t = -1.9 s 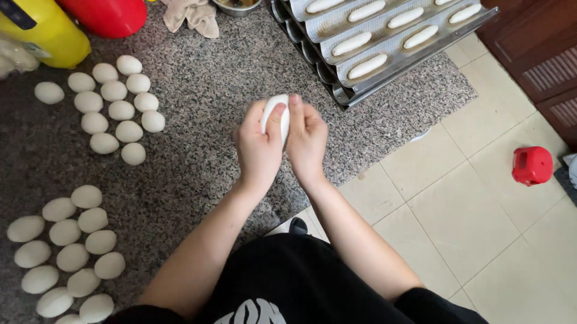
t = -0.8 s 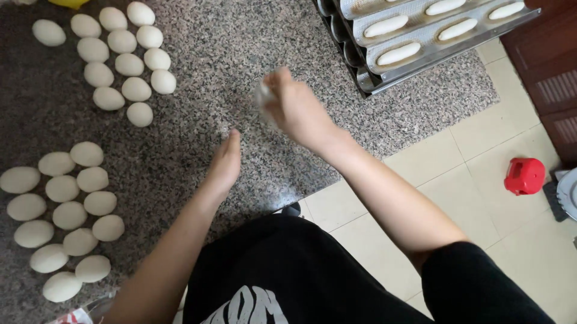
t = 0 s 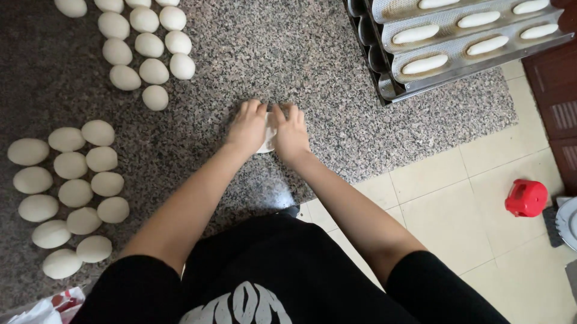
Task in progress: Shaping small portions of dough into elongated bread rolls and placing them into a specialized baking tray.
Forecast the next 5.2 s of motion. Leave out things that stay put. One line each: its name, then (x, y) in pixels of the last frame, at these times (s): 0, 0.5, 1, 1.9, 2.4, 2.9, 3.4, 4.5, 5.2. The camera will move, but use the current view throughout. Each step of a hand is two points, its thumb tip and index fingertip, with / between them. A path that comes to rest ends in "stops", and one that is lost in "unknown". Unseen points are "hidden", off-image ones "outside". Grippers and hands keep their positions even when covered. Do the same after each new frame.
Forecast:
white dough piece: (269, 132) (262, 129) (269, 138) (269, 137) (263, 134) (266, 138) (260, 140) (261, 149) hidden
left hand: (259, 122)/(262, 107) (261, 150)/(262, 129) (258, 136)/(260, 116) (258, 145)/(261, 126) (260, 157)/(262, 136) (263, 158)/(262, 135) (263, 166)/(259, 142) (259, 177)/(260, 152) (255, 127)/(251, 111)
right hand: (275, 137)/(273, 106) (271, 155)/(272, 129) (280, 137)/(276, 119) (280, 145)/(273, 126) (271, 165)/(270, 140) (269, 164)/(271, 139) (267, 165)/(262, 149) (266, 179)/(269, 153) (268, 134)/(263, 121)

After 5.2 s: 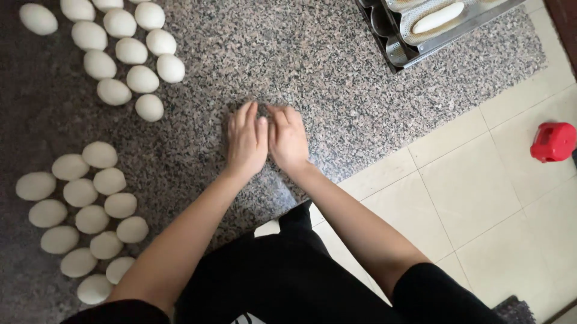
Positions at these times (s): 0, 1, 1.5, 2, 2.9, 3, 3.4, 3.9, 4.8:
white dough piece: hidden (281, 149) (281, 133) (282, 118) (277, 152) (276, 156) (282, 179) (346, 177) (430, 75)
left hand: (261, 121)/(254, 105) (297, 178)/(283, 138) (294, 126)/(279, 85) (293, 92)/(272, 59) (295, 141)/(277, 105) (287, 185)/(275, 145) (266, 188)/(268, 162) (332, 197)/(327, 181) (411, 93)/(404, 86)
right hand: (276, 127)/(269, 113) (283, 174)/(285, 146) (277, 116)/(285, 88) (279, 90)/(285, 62) (277, 128)/(283, 104) (276, 174)/(280, 147) (298, 186)/(298, 164) (363, 185)/(354, 168) (444, 92)/(439, 73)

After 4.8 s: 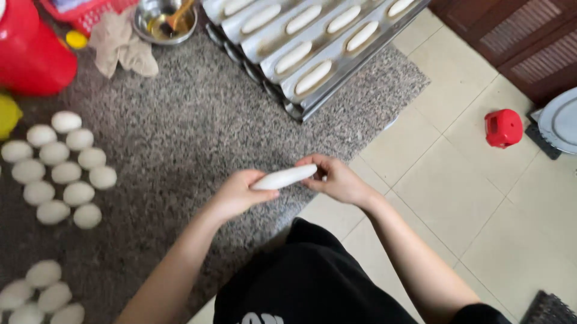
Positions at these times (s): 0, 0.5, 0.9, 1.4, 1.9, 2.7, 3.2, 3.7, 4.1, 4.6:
white dough piece: (284, 177) (291, 121) (322, 45) outside outside outside outside hidden hidden hidden
left hand: (277, 195)/(276, 186) (288, 135)/(284, 132) (322, 59)/(313, 58) outside outside (210, 171)/(205, 168) outside outside outside outside
right hand: (304, 185)/(297, 170) (308, 123)/(300, 114) (340, 44)/(328, 35) outside outside (302, 102)/(297, 97) (205, 288)/(200, 288) (117, 277)/(106, 272) outside outside

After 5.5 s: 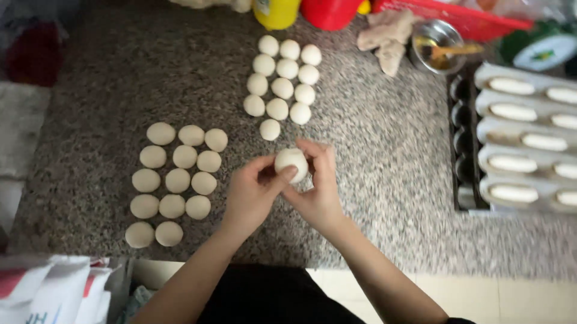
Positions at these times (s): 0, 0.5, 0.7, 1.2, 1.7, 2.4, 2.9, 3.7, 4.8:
white dough piece: (291, 165) (290, 211) (308, 229) (383, 241) (429, 238) (387, 236) (382, 191) (337, 207) (333, 193)
left hand: (292, 170)/(288, 161) (289, 215)/(290, 207) (301, 234)/(303, 228) (372, 247)/(365, 238) (442, 233)/(435, 234) (385, 205)/(396, 221) (319, 213)/(311, 216) (329, 198)/(331, 184) (330, 210)/(333, 192)
right hand: (280, 177)/(303, 143) (327, 198)/(298, 190) (317, 215)/(304, 218) (389, 229)/(373, 234) (461, 247)/(432, 230) (438, 224)/(392, 218) (390, 205)/(381, 190) (349, 210)/(348, 179) (341, 216)/(343, 192)

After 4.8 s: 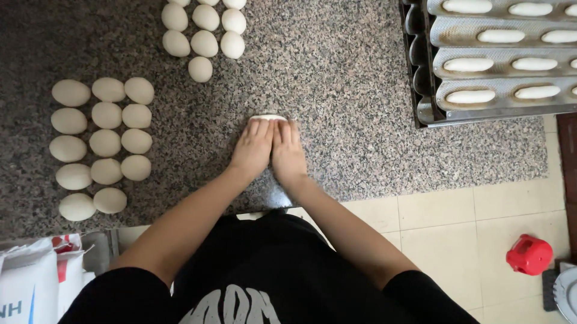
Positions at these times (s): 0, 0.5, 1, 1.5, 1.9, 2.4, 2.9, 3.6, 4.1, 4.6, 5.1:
white dough piece: (268, 121) (274, 132) (268, 133) (272, 131) (270, 132) (271, 134) (272, 145) (262, 149) (254, 145) stops
left hand: (267, 140)/(270, 120) (264, 137)/(267, 122) (268, 156)/(271, 135) (268, 153)/(270, 130) (268, 156)/(272, 136) (268, 158)/(270, 136) (263, 164)/(267, 145) (253, 155)/(261, 138) (159, 159)/(174, 141) (112, 268)/(121, 225) (282, 313)/(275, 296)
right hand: (279, 145)/(278, 119) (287, 148)/(277, 131) (277, 162)/(277, 137) (276, 154)/(275, 131) (278, 160)/(278, 136) (275, 165)/(277, 138) (296, 162)/(286, 149) (331, 183)/(323, 170) (433, 272)/(428, 246) outside (280, 302)/(268, 282)

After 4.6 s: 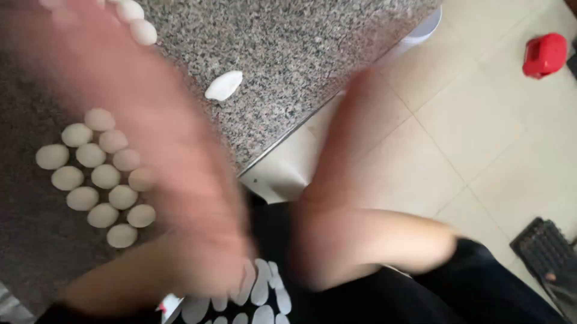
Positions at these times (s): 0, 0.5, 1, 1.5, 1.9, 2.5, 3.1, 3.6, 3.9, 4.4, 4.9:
white dough piece: (224, 86) (224, 86) (224, 86) (224, 86) (224, 86) (248, 61) (244, 70) (246, 74) stops
left hand: (171, 147)/(148, 94) (359, 177)/(341, 156) (336, 223)/(316, 198) (349, 200)/(334, 215) (238, 155)/(224, 145) (252, 83)/(239, 63) (256, 93)/(243, 75) (261, 97)/(246, 76) (262, 99)/(249, 80) (263, 100)/(250, 78) (264, 105)/(251, 81)
right hand: (424, 238)/(474, 176) (354, 184)/(332, 172) (460, 151)/(457, 141) (432, 122)/(432, 102) (321, 100)/(310, 78) (270, 77)/(254, 53) (264, 91)/(249, 71) (264, 91)/(250, 66) (267, 94)/(252, 73) (269, 95)/(255, 72) (273, 92)/(258, 77)

